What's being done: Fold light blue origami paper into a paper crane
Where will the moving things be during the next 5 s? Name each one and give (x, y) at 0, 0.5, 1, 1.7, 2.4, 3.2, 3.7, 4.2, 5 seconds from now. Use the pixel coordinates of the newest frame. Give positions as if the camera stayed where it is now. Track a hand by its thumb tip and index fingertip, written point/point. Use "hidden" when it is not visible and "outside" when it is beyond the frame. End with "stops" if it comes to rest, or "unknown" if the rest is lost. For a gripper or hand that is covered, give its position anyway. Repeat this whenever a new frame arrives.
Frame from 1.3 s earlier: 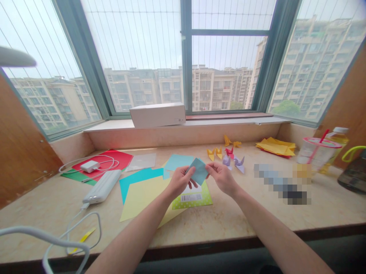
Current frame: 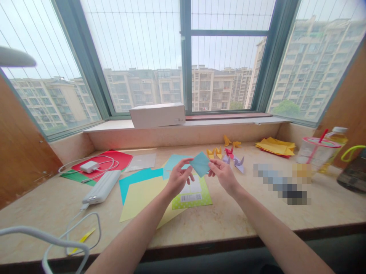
light blue folded origami paper: (201, 164) (197, 165) (189, 178) (197, 182) (213, 169) (212, 178) (210, 180) (208, 181) (207, 183)
left hand: (193, 166)/(193, 160) (189, 161)/(190, 162) (191, 167)/(190, 160) (177, 175)/(184, 175) (174, 178)/(178, 179) (178, 181)/(179, 185) (178, 180)/(179, 186) (178, 180)/(179, 186) (178, 180)/(181, 177)
right hand: (208, 163)/(206, 163) (206, 167)/(200, 163) (208, 172)/(202, 166) (205, 176)/(198, 178) (214, 168)/(214, 163) (211, 172)/(209, 166) (208, 175)/(207, 165) (207, 175)/(206, 168) (207, 175)/(207, 176)

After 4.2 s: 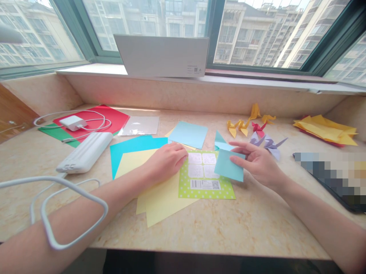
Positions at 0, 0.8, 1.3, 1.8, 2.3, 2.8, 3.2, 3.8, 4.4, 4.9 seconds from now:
light blue folded origami paper: (229, 165) (228, 167) (228, 167) (228, 167) (228, 168) (227, 167) (227, 168) (217, 175) (221, 207) (219, 187)
left hand: (186, 157)/(186, 163) (186, 157)/(189, 152) (187, 160)/(189, 154) (187, 160)/(189, 155) (186, 160)/(188, 156) (186, 160)/(189, 156) (186, 160)/(189, 156) (192, 164)/(200, 161) (225, 241)/(220, 205) (210, 201)/(221, 192)
right hand: (231, 158)/(228, 146) (231, 158)/(228, 157) (231, 158)/(228, 157) (231, 159)/(228, 158) (231, 158)/(227, 157) (231, 159)/(226, 157) (231, 159)/(225, 157) (229, 171)/(219, 163) (236, 206)/(218, 200) (236, 187)/(222, 183)

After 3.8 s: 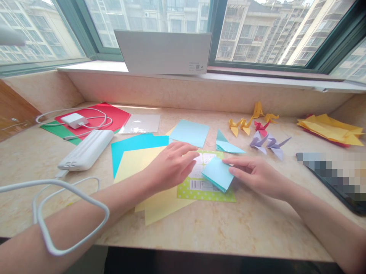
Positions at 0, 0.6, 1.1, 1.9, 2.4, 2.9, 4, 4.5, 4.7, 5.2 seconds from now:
light blue folded origami paper: (218, 174) (222, 207) (221, 187) (221, 199) (221, 195) (217, 193) stops
left hand: (193, 164)/(201, 160) (226, 241)/(221, 205) (211, 200)/(222, 192) (207, 212)/(225, 208) (213, 214)/(224, 205) (218, 227)/(210, 216) (220, 244)/(219, 215) (221, 242)/(216, 221) (220, 245)/(215, 224) (222, 251)/(214, 229)
right hand: (230, 170)/(220, 163) (238, 206)/(219, 200) (237, 187)/(223, 183) (237, 207)/(227, 205) (229, 189)/(225, 193) (231, 196)/(223, 194) (228, 192)/(219, 192) (233, 196)/(227, 198) (229, 193)/(227, 197) (223, 190)/(225, 195)

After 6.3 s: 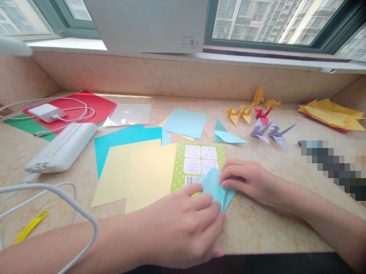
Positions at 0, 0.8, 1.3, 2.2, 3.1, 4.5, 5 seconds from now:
left hand: (225, 252)/(223, 227) (225, 250)/(220, 229) (225, 242)/(212, 229) (213, 230)/(208, 230) (211, 231)/(203, 233) (214, 230)/(215, 232) (212, 230)/(223, 221)
right hand: (222, 185)/(222, 189) (223, 185)/(223, 188) (223, 184)/(221, 188) (221, 183)/(217, 184) (221, 182)/(215, 186) (217, 181)/(210, 177) (216, 181)/(211, 178)

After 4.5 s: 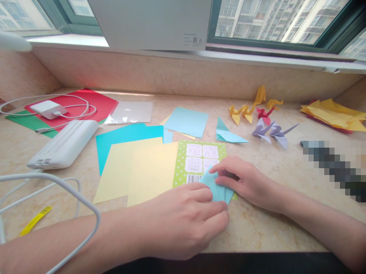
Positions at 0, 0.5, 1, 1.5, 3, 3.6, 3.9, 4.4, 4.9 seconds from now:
left hand: (215, 228)/(216, 230) (214, 227)/(225, 219) (221, 234)/(223, 223) (226, 245)/(216, 221) (214, 215)/(215, 190) (215, 222)/(218, 189) (216, 226)/(216, 187) (213, 224)/(214, 191) (220, 241)/(214, 191)
right hand: (218, 179)/(212, 175) (218, 179)/(212, 176) (219, 176)/(213, 174) (227, 186)/(213, 188) (226, 181)/(213, 182) (232, 193)/(218, 192) (230, 195)/(220, 193) (229, 193)/(217, 189) (230, 185)/(219, 181)

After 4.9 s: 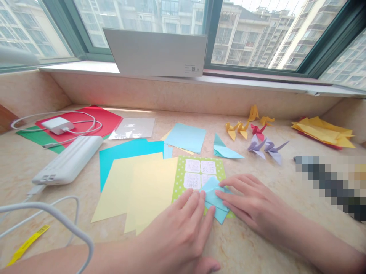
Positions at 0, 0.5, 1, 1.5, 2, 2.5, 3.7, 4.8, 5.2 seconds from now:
light blue folded origami paper: (215, 199) (209, 199) (212, 199) (213, 201) (214, 204) (213, 209) (210, 205) (208, 193) (205, 196)
left hand: (220, 265)/(213, 209) (222, 268)/(214, 240) (223, 271)/(219, 220) (223, 270)/(218, 213) (208, 211)/(217, 196) (207, 207)/(215, 192) (207, 198)/(204, 198) (199, 203)/(204, 205) (197, 197)/(205, 200)
right hand: (228, 203)/(217, 199) (226, 205)/(211, 202) (227, 206)/(211, 199) (228, 204)/(211, 199) (228, 204)/(213, 200) (220, 208)/(213, 201) (226, 234)/(225, 235) (218, 206)/(213, 201) (218, 205)/(210, 203)

